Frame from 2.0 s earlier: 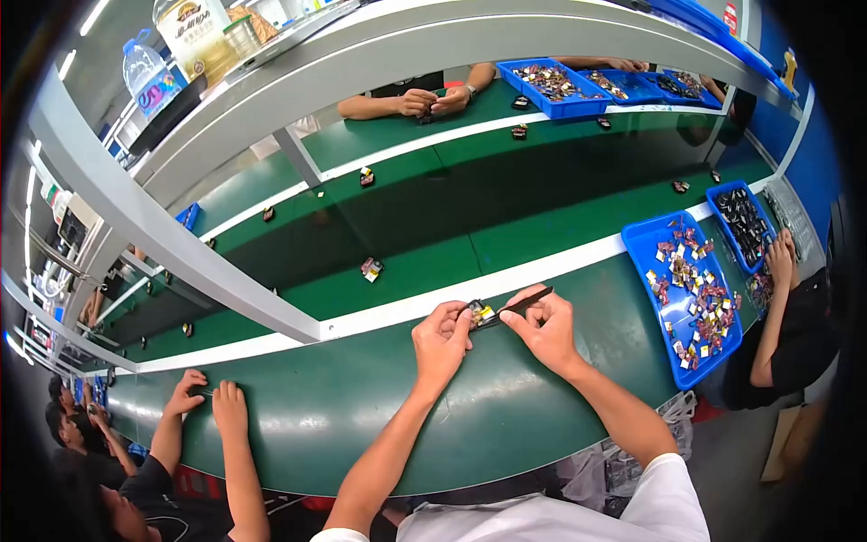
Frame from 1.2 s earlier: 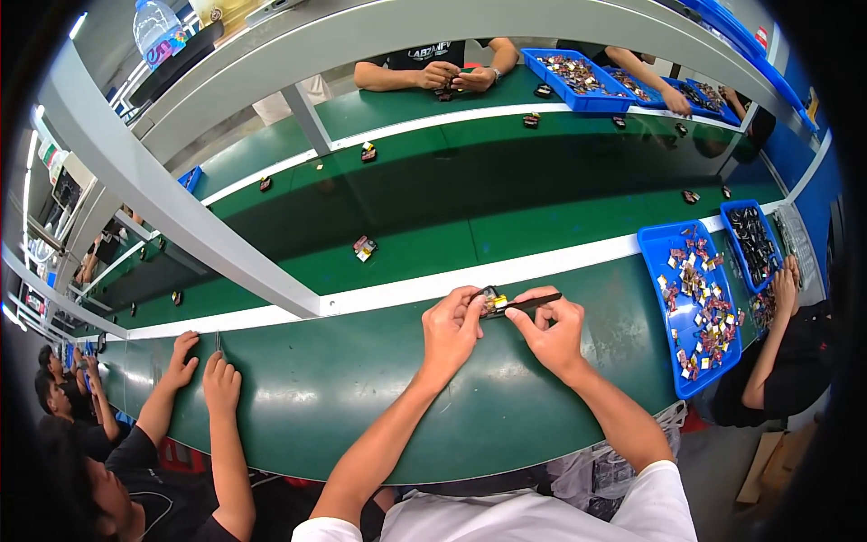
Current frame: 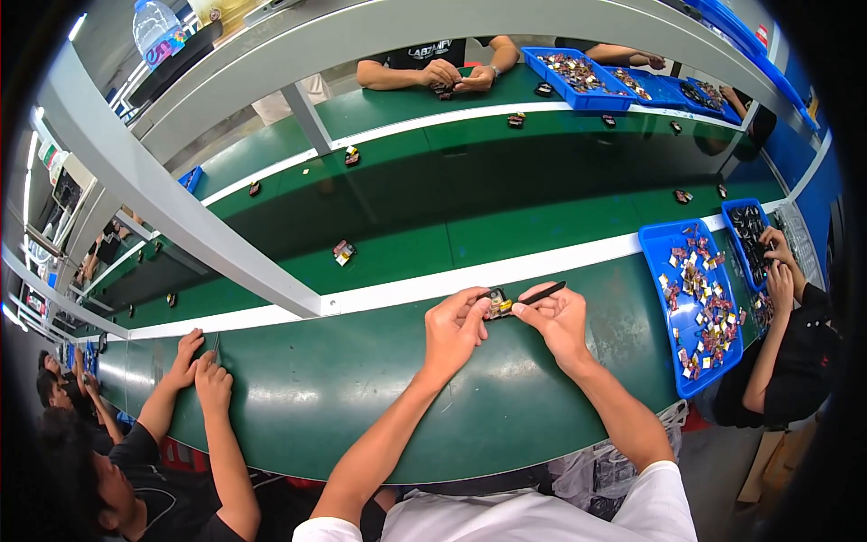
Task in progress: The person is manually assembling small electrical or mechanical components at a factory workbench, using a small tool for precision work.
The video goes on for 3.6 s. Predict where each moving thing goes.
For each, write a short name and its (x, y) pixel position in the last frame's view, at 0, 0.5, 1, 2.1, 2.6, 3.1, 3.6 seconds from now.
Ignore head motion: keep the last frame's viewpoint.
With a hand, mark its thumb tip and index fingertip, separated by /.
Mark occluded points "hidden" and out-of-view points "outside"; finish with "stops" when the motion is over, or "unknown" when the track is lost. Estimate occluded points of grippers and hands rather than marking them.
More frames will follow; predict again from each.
black tweezers: (536, 297) (537, 305) (530, 313) (527, 318) (524, 338) (518, 344) (530, 299)
small black electronic module: (497, 304) (494, 309) (491, 311) (490, 309) (489, 313) (485, 316) (459, 263)
left hand: (485, 302)/(485, 292) (482, 298)/(492, 295) (482, 301)/(492, 295) (482, 303)/(491, 294) (491, 311)/(493, 298) (487, 307)/(487, 302) (451, 250)/(451, 253)
right hand: (515, 307)/(522, 298) (512, 312)/(519, 305) (510, 317)/(515, 312) (507, 323)/(515, 316) (506, 330)/(505, 330) (500, 329)/(500, 331) (519, 302)/(529, 307)

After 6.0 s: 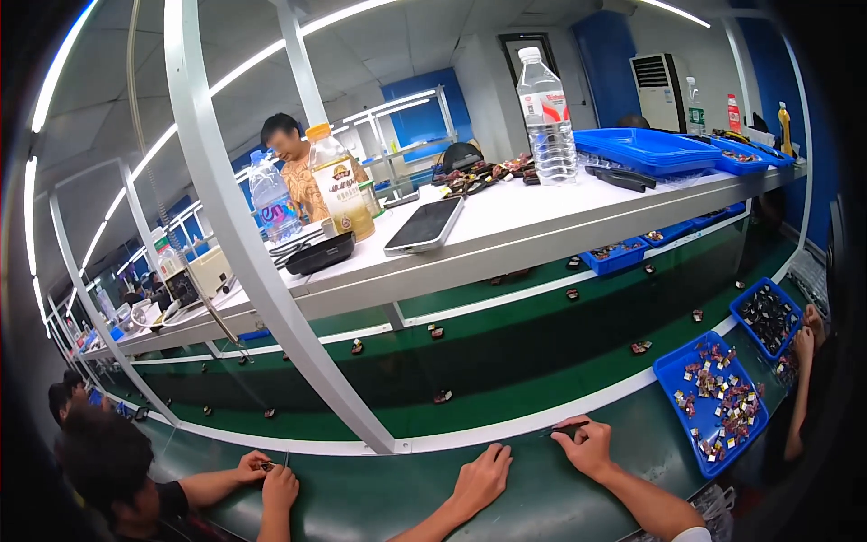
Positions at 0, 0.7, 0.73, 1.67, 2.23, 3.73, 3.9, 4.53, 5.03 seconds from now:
small black electronic module: (639, 347) (639, 347) (639, 347) (639, 347) (611, 353) (492, 427) stops
left hand: (509, 460)/(507, 449) (512, 465)/(512, 453) (513, 466)/(512, 453) (573, 364)/(576, 363) (608, 361)/(601, 363) (513, 443)/(515, 440) (513, 444)/(517, 433) (513, 444)/(520, 432) (517, 445)/(525, 433)
right hand: (556, 435)/(579, 447) (558, 439)/(580, 450) (558, 439)/(580, 450) (548, 441)/(553, 433) (553, 440)/(566, 444) (541, 448)/(547, 441) stops

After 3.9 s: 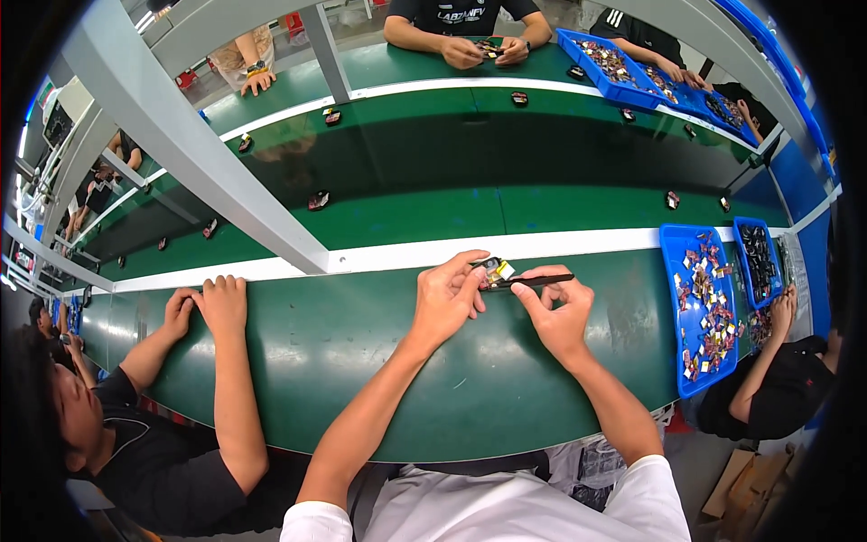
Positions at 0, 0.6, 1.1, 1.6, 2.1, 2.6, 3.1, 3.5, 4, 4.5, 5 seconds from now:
black tweezers: (538, 280) (542, 279) (542, 276) (541, 275) (543, 277) (537, 287) (535, 289) (533, 294) (529, 295) (529, 308) (519, 320)
right hand: (519, 285)/(528, 278) (521, 283)/(530, 276) (520, 282)/(528, 271) (522, 281)/(527, 273) (521, 283)/(528, 275) (516, 291)/(523, 285) (514, 293)/(521, 288) (512, 296)/(519, 290) (509, 300)/(516, 294) (505, 302)/(509, 300) (501, 303)/(500, 306)

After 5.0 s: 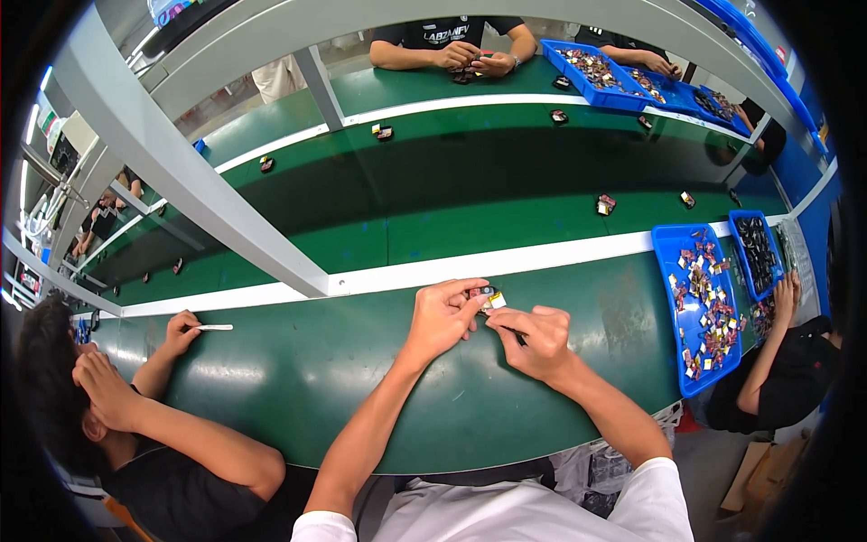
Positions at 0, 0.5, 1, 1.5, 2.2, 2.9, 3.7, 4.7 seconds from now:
black tweezers: (518, 335) (513, 328) (527, 297) stops
small black electronic module: (490, 299) (495, 321) (442, 222) (374, 235) stops
left hand: (481, 299)/(485, 286) (482, 296)/(487, 285) (451, 221)/(439, 206) (501, 308)/(501, 302) (500, 312)/(497, 306) (491, 313)/(496, 306) (460, 283)/(459, 290) (496, 305)/(494, 301)
right hand: (498, 319)/(497, 322) (497, 318)/(501, 318) (514, 300)/(522, 297) (511, 306)/(521, 312) (512, 308)/(530, 324) (508, 310)/(525, 321) (514, 297)/(522, 291) (509, 303)/(517, 300)

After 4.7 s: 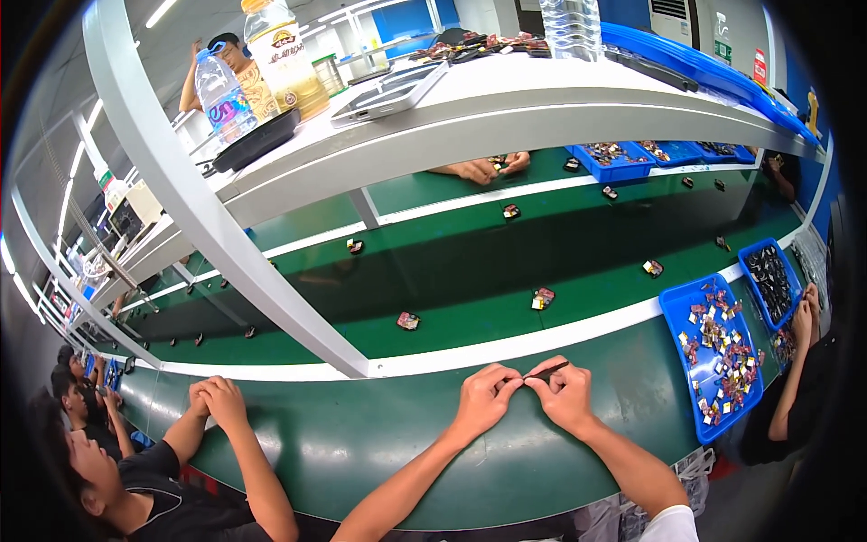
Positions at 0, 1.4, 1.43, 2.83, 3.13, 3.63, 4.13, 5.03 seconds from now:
black tweezers: (545, 373) (550, 370) (549, 371) (540, 375) (533, 375) (546, 374) (538, 372) (568, 360)
small black electronic module: (652, 268) (652, 268) (652, 268) (652, 268) (652, 268) (623, 287) (593, 306) (503, 382)
left hand: (518, 379)/(517, 376) (516, 372)/(515, 371) (517, 372)/(516, 371) (516, 324)/(518, 321) (586, 270)/(586, 269) (606, 280)/(612, 277) (560, 288)/(553, 294) (514, 374)/(514, 367)
right hand: (530, 377)/(537, 373) (531, 377)/(540, 373) (531, 377)/(541, 373) (527, 380)/(533, 376) (519, 382)/(527, 379) (526, 381)/(533, 372) (524, 380)/(532, 373) (550, 366)/(556, 360)

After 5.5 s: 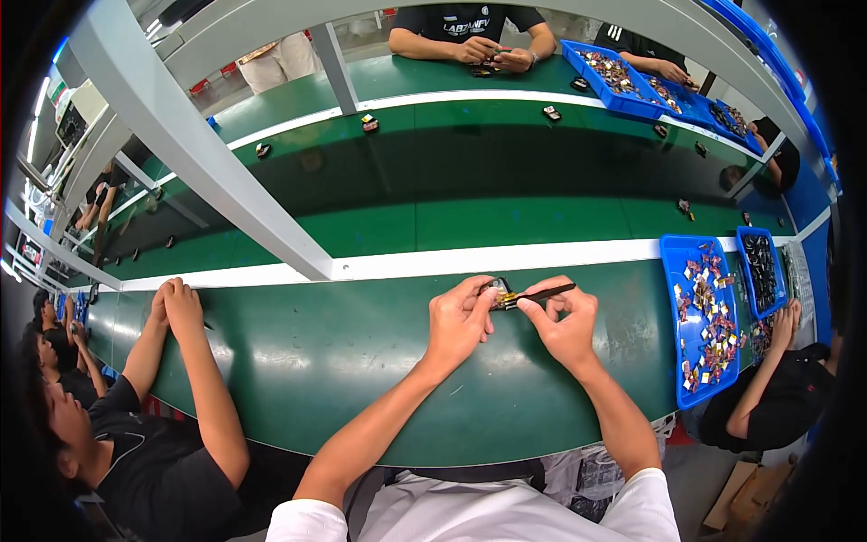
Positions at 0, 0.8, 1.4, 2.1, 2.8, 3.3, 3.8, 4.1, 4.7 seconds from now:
black tweezers: (543, 294) (546, 289) (546, 295) (545, 299) (545, 301) (539, 307) (535, 319) (533, 324) (530, 325)
right hand: (522, 298)/(532, 291) (527, 297)/(534, 288) (521, 302)/(528, 295) (519, 304)/(526, 297) (521, 306)/(528, 306) (517, 310)/(522, 308) (514, 315)/(518, 315) stops

